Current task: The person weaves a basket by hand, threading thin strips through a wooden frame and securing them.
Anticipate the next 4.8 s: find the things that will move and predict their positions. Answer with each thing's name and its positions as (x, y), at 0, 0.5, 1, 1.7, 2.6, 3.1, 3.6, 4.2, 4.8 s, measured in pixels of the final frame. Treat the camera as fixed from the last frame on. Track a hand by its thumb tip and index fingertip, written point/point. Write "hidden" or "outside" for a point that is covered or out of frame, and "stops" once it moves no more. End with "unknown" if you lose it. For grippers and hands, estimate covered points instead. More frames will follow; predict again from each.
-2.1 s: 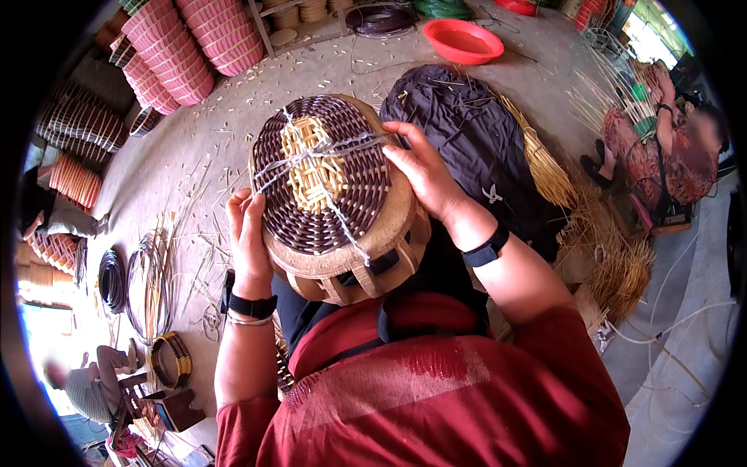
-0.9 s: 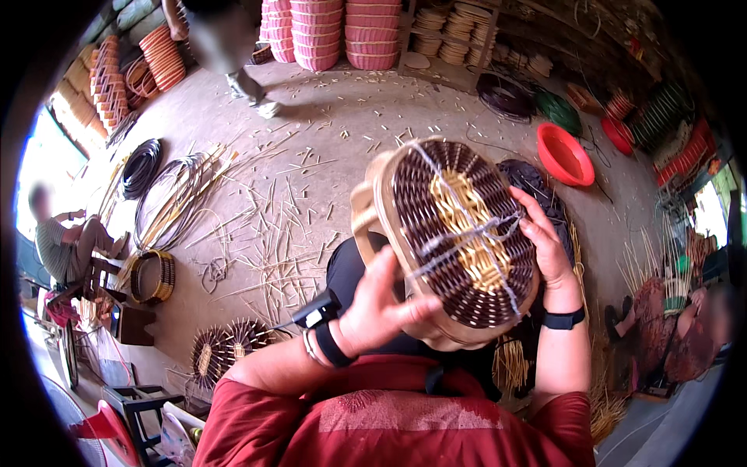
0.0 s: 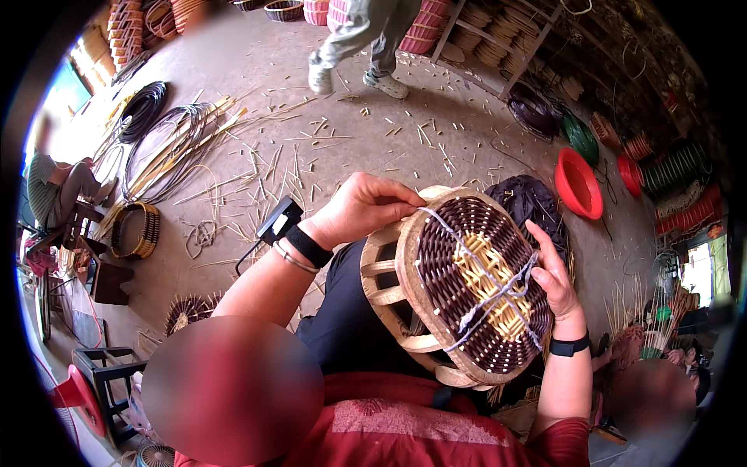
oval woven basket base tied to a wooden frame: (465, 285) (461, 285) (454, 279) (465, 270) (462, 272) (467, 273) (458, 276) (445, 267) (392, 221)
left hand: (419, 220)/(429, 217) (411, 215)/(413, 214) (414, 207)/(423, 190) (457, 266)/(467, 251) (441, 248)/(464, 248) (425, 235)/(444, 236) (398, 217)/(418, 218) (382, 205)/(396, 208) (329, 131)/(336, 129)
right hand: (546, 276)/(532, 231) (545, 279)/(526, 235) (514, 249)/(497, 220) (514, 332)/(527, 306) (505, 340)/(519, 328) (486, 328)/(498, 318) (476, 318)/(488, 309) (458, 329)/(477, 315) (416, 424)/(417, 423)

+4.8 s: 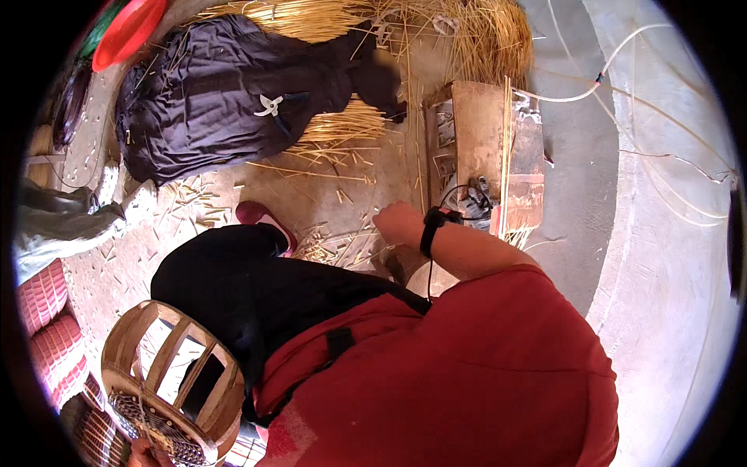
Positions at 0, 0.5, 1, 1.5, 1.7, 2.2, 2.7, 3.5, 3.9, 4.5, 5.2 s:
oval woven basket base tied to a wooden frame: (170, 385) (182, 423) (219, 444) (255, 445) (263, 456) (241, 444) (178, 373) (177, 370) (168, 356) (166, 371) (165, 365)
short pale wooden stick: hidden hidden hidden (194, 257) (194, 257) (197, 248) (110, 244) (147, 454) (124, 427) (128, 425) (133, 424)
left hand: outside outside outside outside outside outside (185, 433)/(180, 434) (156, 359)/(149, 344) (142, 339)/(137, 333) (107, 358)/(120, 335) (152, 356)/(137, 348)
right hand: (398, 242)/(398, 238) (428, 250)/(428, 249) (392, 228)/(398, 226) (273, 197)/(270, 193) (250, 235)/(239, 228) (254, 233)/(250, 229) (195, 167)/(186, 163) (164, 349)/(155, 351) (138, 332)/(131, 328) (146, 345)/(134, 342) (156, 345)/(136, 349)

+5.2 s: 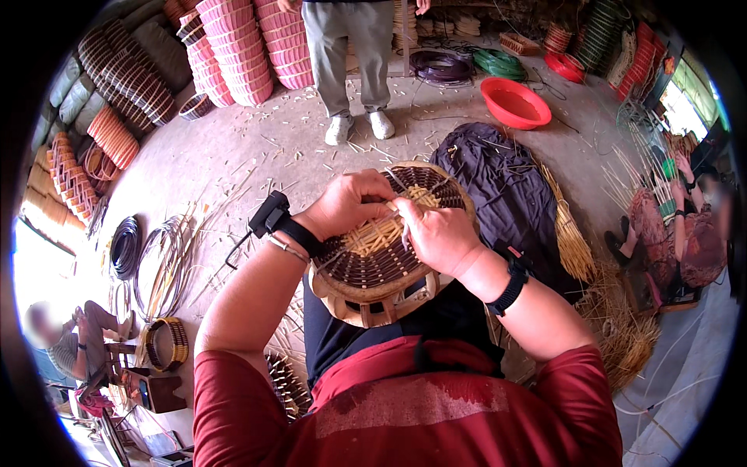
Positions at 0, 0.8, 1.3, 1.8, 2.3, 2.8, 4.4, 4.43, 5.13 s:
left hand: (397, 228)/(401, 211) (399, 219)/(395, 207) (405, 214)/(398, 207) (407, 213)/(407, 204) (409, 214)/(404, 206) (391, 206)/(386, 200) (395, 217)/(388, 208) (394, 219)/(388, 210) (394, 233)/(386, 228)
right hand: (418, 237)/(408, 212) (417, 228)/(415, 209) (413, 230)/(411, 208) (416, 224)/(421, 196) (413, 227)/(416, 193) (409, 214)/(401, 190) (408, 211)/(395, 208) (409, 212)/(395, 212) (414, 184)/(408, 173)

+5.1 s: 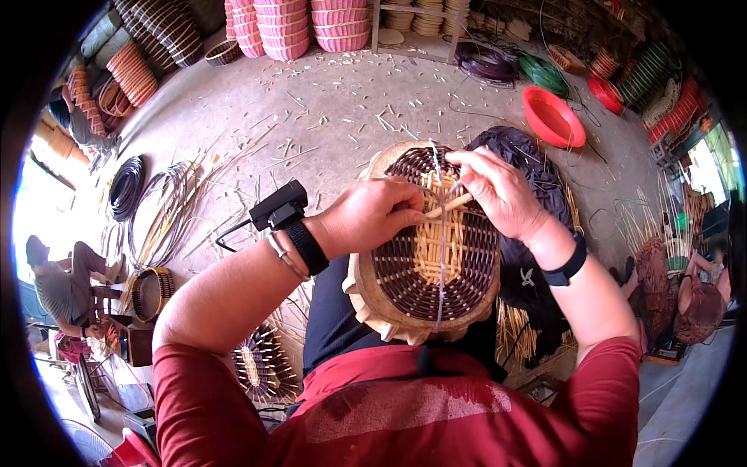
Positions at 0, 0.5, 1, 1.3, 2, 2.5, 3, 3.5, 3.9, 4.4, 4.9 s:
oval woven basket base tied to a wooden frame: (425, 239) (426, 243) (419, 244) (438, 247) (465, 283) (455, 272) (424, 252) (392, 234) (342, 218) (440, 268) (445, 273)
short pale wooden stick: (449, 205) (430, 210) (417, 216) (437, 219) (465, 255) (443, 239) (419, 204) (385, 194) (348, 179) (440, 248) (458, 273)
left hand: (432, 231)/(424, 223) (425, 253)/(410, 231) (423, 269)/(400, 237) (440, 272)/(420, 241) (463, 313)/(445, 285) (450, 296)/(432, 269) (430, 250)/(401, 232) (377, 231)/(368, 220) (344, 224)/(341, 214) (439, 283)/(440, 271) (440, 273)/(439, 237)
right hand: (470, 186)/(460, 170) (431, 179)/(446, 150) (407, 177)/(433, 155) (419, 176)/(447, 160) (477, 247)/(482, 201) (437, 228)/(469, 189) (487, 193)/(479, 183) (478, 221)/(481, 210) (366, 173)/(365, 174) (446, 235)/(445, 227) (458, 252)/(457, 246)

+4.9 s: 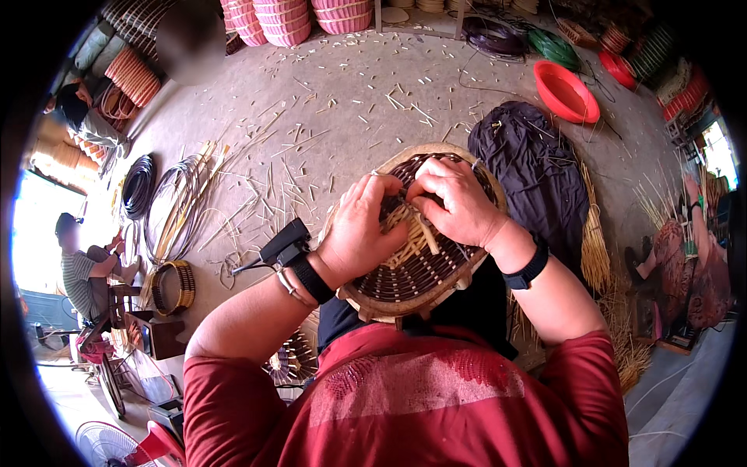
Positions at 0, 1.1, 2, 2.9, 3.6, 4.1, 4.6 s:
oval woven basket base tied to a wooden frame: (413, 233) (414, 225) (418, 228) (429, 244) (425, 230) (417, 230) (442, 226)
short pale wooden stick: (426, 233) (429, 207) (431, 208) (453, 216) (431, 184) (436, 188) (473, 189)
left hand: (408, 233)/(405, 197) (410, 228)/(416, 195) (426, 232)/(417, 210) (447, 244)/(439, 225) (374, 206)/(368, 199) (342, 213)/(342, 192) (365, 214)/(368, 193)
right hand: (426, 212)/(425, 206) (436, 234)/(423, 210) (437, 234)/(428, 217) (448, 195)/(451, 160) (456, 160)/(473, 142) (502, 221)/(518, 188) (533, 241)/(546, 206)

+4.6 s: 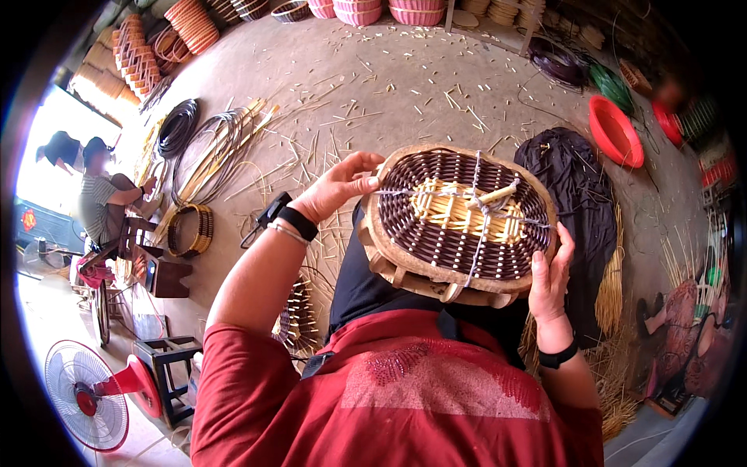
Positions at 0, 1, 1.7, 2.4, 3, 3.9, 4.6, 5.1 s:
oval woven basket base tied to a wooden frame: (460, 224) (381, 255) (404, 243) (536, 281) (541, 308) (508, 251) (482, 250) (496, 245)
short pale wooden stick: (497, 194) (394, 227) (420, 215) (603, 265) (622, 293) (545, 226) (524, 231) (540, 223)
left hand: (387, 194)/(395, 178) (288, 166)/(330, 198) (324, 164)/(355, 182) (491, 227)/(495, 224) (498, 263)/(489, 290) (445, 276)/(432, 211) (444, 257)/(448, 215) (467, 249)/(471, 209)
right hand: (546, 260)/(566, 229) (462, 342)/(509, 267) (499, 304)/(527, 259) (501, 337)/(484, 294) (515, 378)/(516, 355) (599, 237)/(588, 216) (582, 251)/(568, 226) (594, 245)/(583, 224)

